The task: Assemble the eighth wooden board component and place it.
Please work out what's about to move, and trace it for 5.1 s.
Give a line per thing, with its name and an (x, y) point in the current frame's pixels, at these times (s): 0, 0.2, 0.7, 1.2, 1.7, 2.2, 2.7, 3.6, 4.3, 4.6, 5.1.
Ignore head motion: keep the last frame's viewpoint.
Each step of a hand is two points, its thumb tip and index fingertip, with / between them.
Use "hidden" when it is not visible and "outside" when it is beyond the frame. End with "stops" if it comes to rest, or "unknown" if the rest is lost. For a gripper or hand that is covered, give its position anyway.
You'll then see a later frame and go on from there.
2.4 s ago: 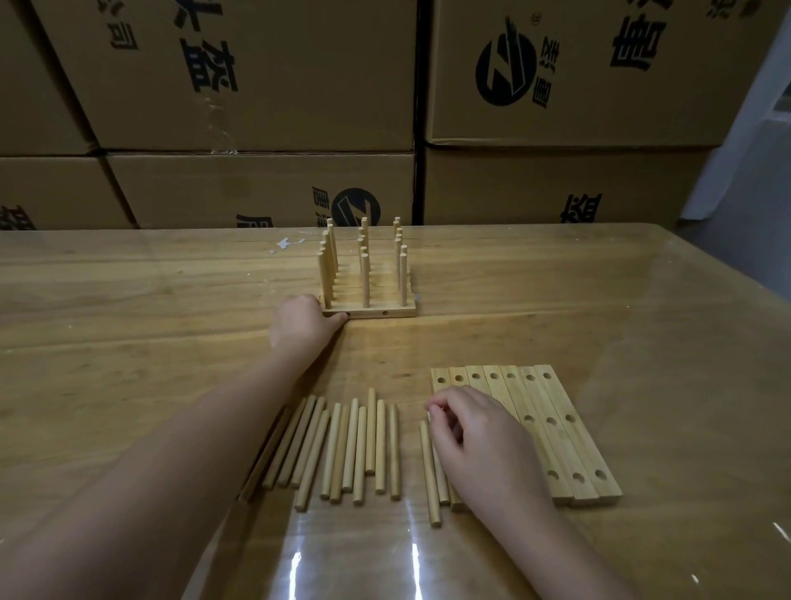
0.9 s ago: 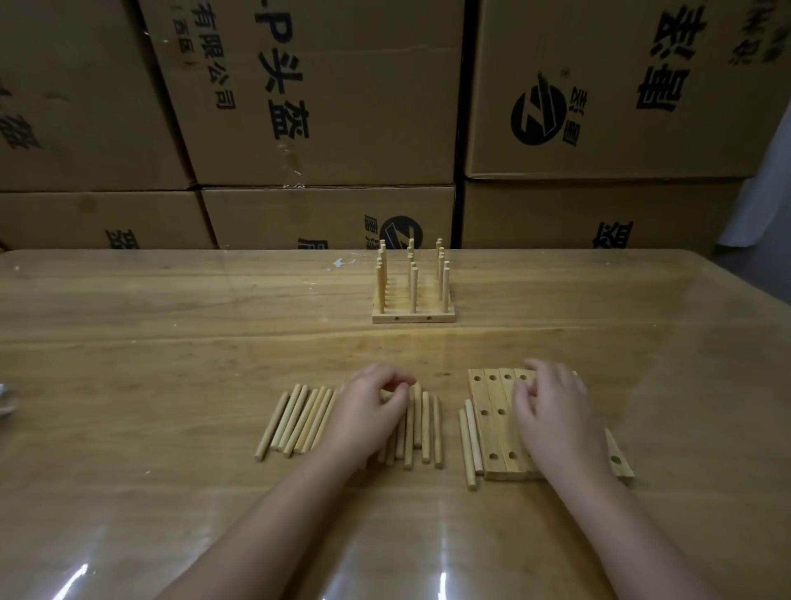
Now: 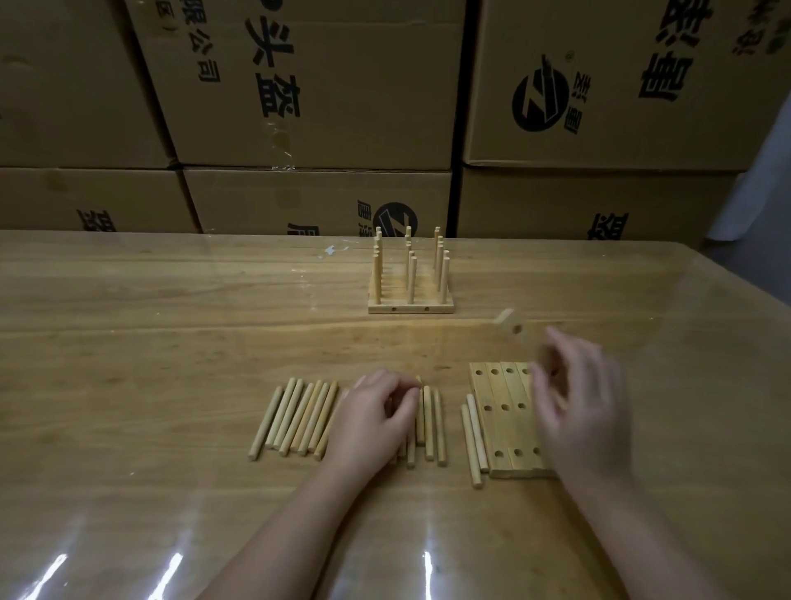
wooden board with holes: (534, 359) (473, 372) (368, 364) (341, 357) (353, 350) (368, 352) (385, 370) (420, 384) (424, 391) (422, 390) (426, 382)
wooden dowel: (471, 445) (471, 445) (471, 445) (471, 445) (471, 411) (488, 393) (488, 372) (489, 367) (493, 371) stops
left hand: (418, 388)/(424, 384) (440, 403)/(442, 381) (367, 352)/(393, 355) (338, 340)/(381, 345) (348, 338)/(372, 331) (380, 359)/(371, 339) (388, 358)/(400, 351) (416, 386)/(434, 359) (421, 390)/(441, 371) (421, 388)/(439, 365) (430, 397)/(440, 367)
right hand: (536, 366)/(552, 330) (465, 388)/(481, 345) (462, 390)/(446, 364) (463, 514)/(439, 417) (452, 452)/(447, 402) (489, 407)/(461, 401) (493, 378)/(483, 367) (499, 376)/(484, 376) (505, 375)/(489, 361) (499, 376)/(488, 367) (492, 378)/(478, 369)

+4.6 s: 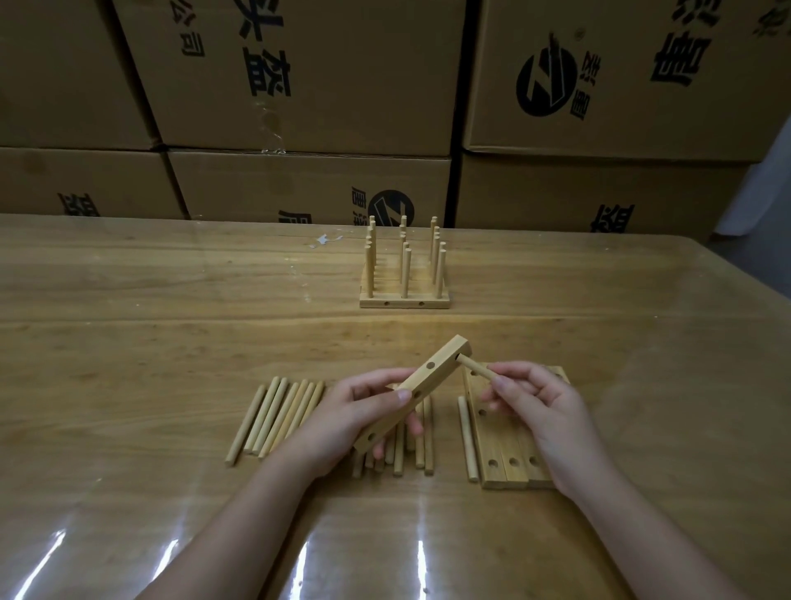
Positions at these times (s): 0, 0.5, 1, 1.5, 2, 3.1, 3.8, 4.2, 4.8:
wooden board with holes: (413, 392) (416, 384) (422, 387) (420, 385) (425, 389) (383, 361) (373, 358) (377, 358) (398, 372)
wooden dowel: (487, 374) (485, 377) (488, 378) (484, 374) (487, 378) (411, 287) (404, 282) (408, 285) (456, 311)
wooden dowel: (429, 437) (429, 437) (429, 437) (429, 437) (429, 437) (429, 437) (438, 430) (450, 393) (443, 383)
left hand: (410, 393)/(430, 368) (419, 403)/(431, 370) (425, 406)/(435, 360) (423, 399)/(435, 361) (426, 409)/(443, 369) (374, 353)/(399, 355) (367, 345)/(389, 355) (368, 347)/(398, 351) (389, 358)/(415, 349)
right hand: (494, 381)/(483, 370) (486, 382)/(472, 373) (495, 376)/(471, 389) (485, 381)/(467, 383) (496, 379)/(484, 411) (416, 496)/(414, 389) (434, 440)/(419, 430) (475, 399)/(467, 397) (466, 400)/(448, 383)

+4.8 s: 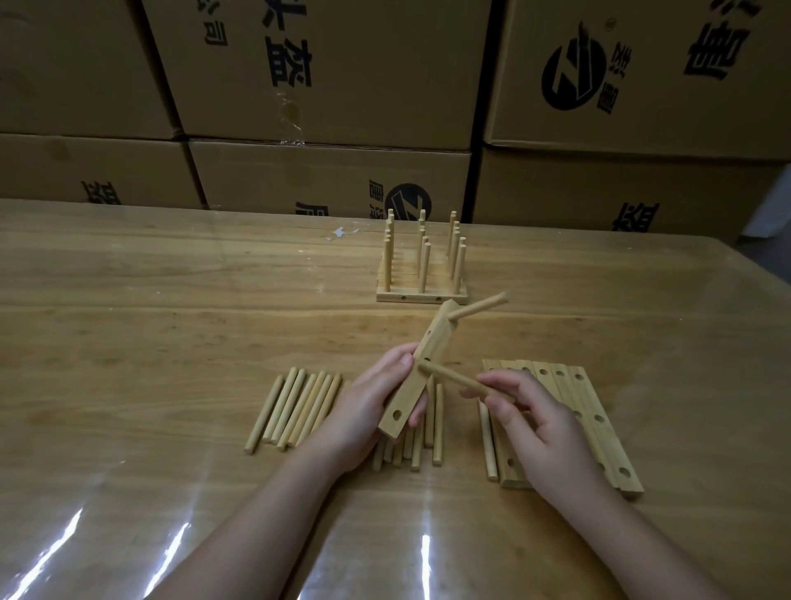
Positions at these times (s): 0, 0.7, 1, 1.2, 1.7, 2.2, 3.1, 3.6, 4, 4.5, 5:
wooden board with holes: (418, 367) (415, 369) (422, 380) (425, 383) (429, 389) (430, 388) (398, 358) (401, 359) (404, 362) stops
wooden dowel: (478, 307) (485, 332) (465, 304) (476, 313) (485, 326) (485, 325) (398, 273) (402, 274) (408, 276) (413, 275) (417, 278)
wooden dowel: (463, 380) (459, 381) (466, 379) (468, 380) (471, 385) (476, 384) (411, 312) (415, 316) (422, 322) (425, 324) (431, 324)
wooden dowel: (487, 442) (487, 442) (487, 442) (487, 442) (487, 442) (487, 442) (487, 442) (534, 388) (518, 391) (525, 378) (482, 382)
left hand: (410, 353)/(435, 344) (412, 367)/(436, 362) (425, 375)/(435, 370) (428, 379)/(433, 378) (435, 383)/(441, 379) (432, 378)/(440, 376) (386, 351)/(415, 353) (387, 353)/(416, 354) (393, 355)/(420, 355) (398, 355)/(421, 354) (400, 357)/(424, 357)
right hand: (488, 397)/(469, 379) (497, 396)/(473, 374) (519, 400)/(485, 371) (535, 398)/(494, 371) (532, 402)/(493, 373) (498, 392)/(484, 354) (455, 477)/(450, 401) (537, 370)/(495, 368) (514, 387)/(501, 352) (523, 379)/(510, 365) (496, 402)/(478, 380)

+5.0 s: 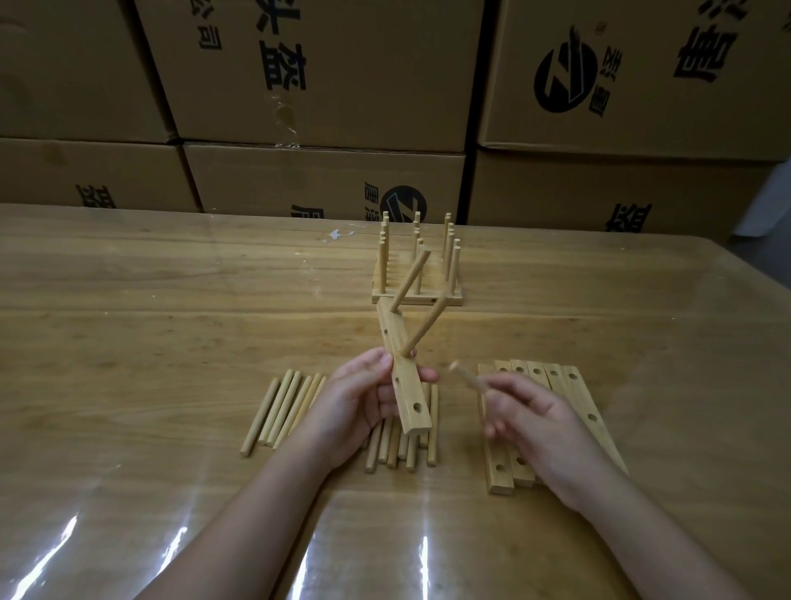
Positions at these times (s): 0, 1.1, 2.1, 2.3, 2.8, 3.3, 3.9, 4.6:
wooden dowel: (410, 280) (408, 271) (421, 275) (433, 281) (441, 286) (443, 289) (445, 288) (434, 285)
wooden dowel: (425, 325) (432, 328) (446, 334) (453, 339) (460, 344) (461, 347) (464, 345) (453, 339)
wooden dowel: (476, 382) (490, 394) (484, 400) (483, 403) (483, 407) (481, 408) (486, 405) (476, 395)
left hand: (395, 358)/(419, 358) (400, 352)/(420, 344) (407, 358)/(422, 345) (405, 360)/(422, 347) (408, 368)/(423, 353) (409, 368)/(424, 353) (412, 368)/(427, 352) (403, 365)/(415, 352)
right hand: (490, 402)/(471, 380) (479, 410)/(467, 396) (481, 404)/(462, 396) (477, 407)/(460, 400) (474, 413)/(460, 405) (467, 412)/(460, 410) (470, 410)/(466, 386) (497, 390)/(484, 386)

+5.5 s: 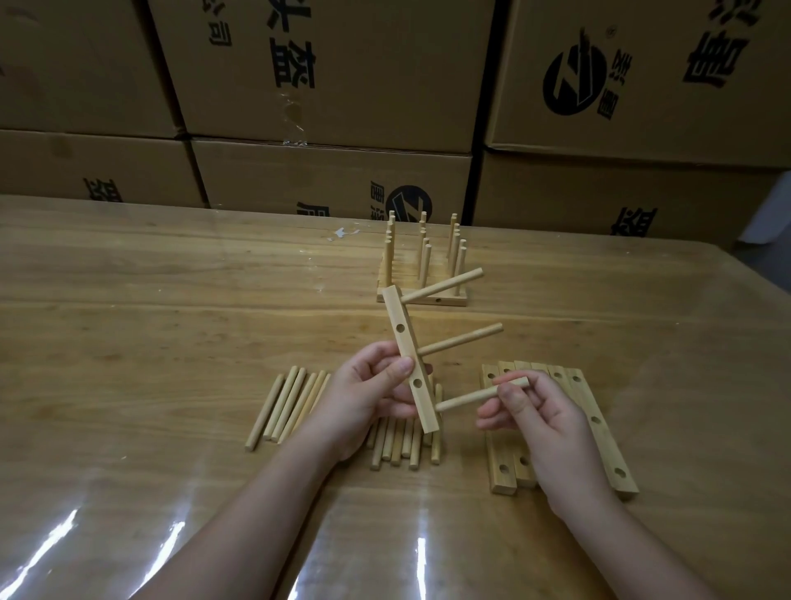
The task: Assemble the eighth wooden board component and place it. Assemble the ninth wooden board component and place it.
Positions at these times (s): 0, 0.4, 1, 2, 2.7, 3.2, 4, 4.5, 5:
wooden board with holes: (410, 359) (421, 363) (460, 367) (429, 323) (422, 305) (424, 306) (424, 297) stops
wooden dowel: (442, 285) (401, 285) (418, 310) (382, 284) (386, 275) (388, 275) (390, 267) stops
wooden dowel: (460, 339) (453, 321) (471, 320) (429, 284) (423, 277) (424, 277) (425, 268) stops
wooden dowel: (482, 395) (505, 354) (524, 329) (474, 280) (460, 277) (460, 277) (460, 269) stops
left hand: (410, 366)/(420, 352) (422, 370)/(418, 337) (397, 357)/(404, 352) (378, 329)/(378, 311) (394, 302)/(373, 294) (399, 299)/(376, 296) (390, 299)/(375, 279) (436, 373)/(443, 368) (429, 388)/(440, 407)
right hand: (505, 387)/(489, 382) (483, 415)/(484, 370) (520, 373)/(520, 352) (525, 365)/(519, 364) (518, 370)/(509, 374) (517, 371)/(507, 377) (517, 372)/(505, 376) (584, 383)/(594, 362) (568, 394)/(579, 366)

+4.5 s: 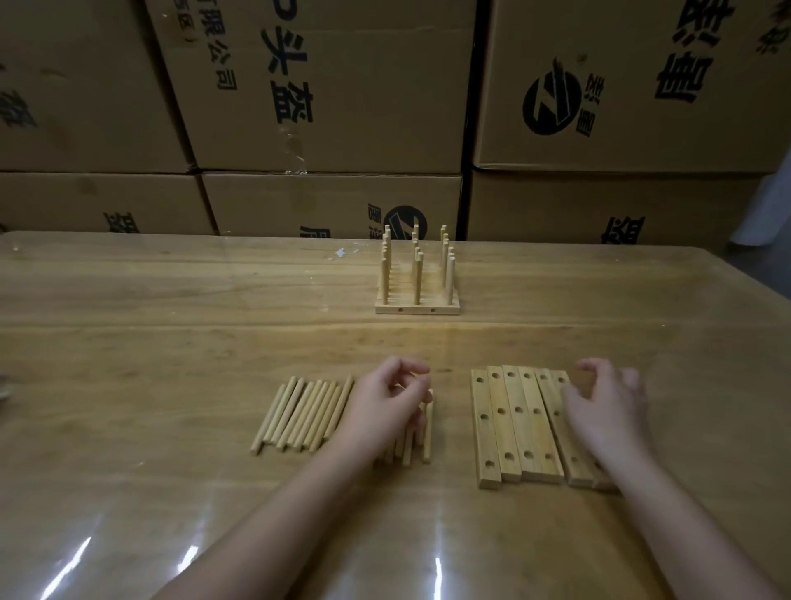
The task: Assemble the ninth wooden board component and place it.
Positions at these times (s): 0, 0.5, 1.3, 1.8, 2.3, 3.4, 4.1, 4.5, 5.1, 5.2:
wooden board with holes: (604, 480) (604, 480) (590, 436) (589, 396) (507, 383) (384, 382) (394, 390) (401, 395) (406, 396) (407, 397)
wooden dowel: (428, 427) (428, 427) (428, 427) (428, 427) (428, 427) (428, 427) (490, 353) (478, 349) (479, 360) (478, 358)
left hand: (425, 377)/(431, 372) (418, 391)/(429, 408) (377, 360)/(393, 379) (380, 359)/(395, 380) (424, 392)/(433, 392) (384, 360)/(404, 368) (391, 363)/(416, 375) (400, 370)/(426, 375) (410, 373)/(425, 352) (411, 373)/(427, 353)
right hand: (567, 384)/(577, 364) (553, 394)/(564, 368) (556, 415)/(554, 372) (580, 400)/(573, 382) (501, 369)/(489, 354) (413, 471)/(415, 373) (479, 370)/(466, 366) (477, 363)/(461, 371) (491, 367)/(475, 353) (484, 373)/(474, 355)

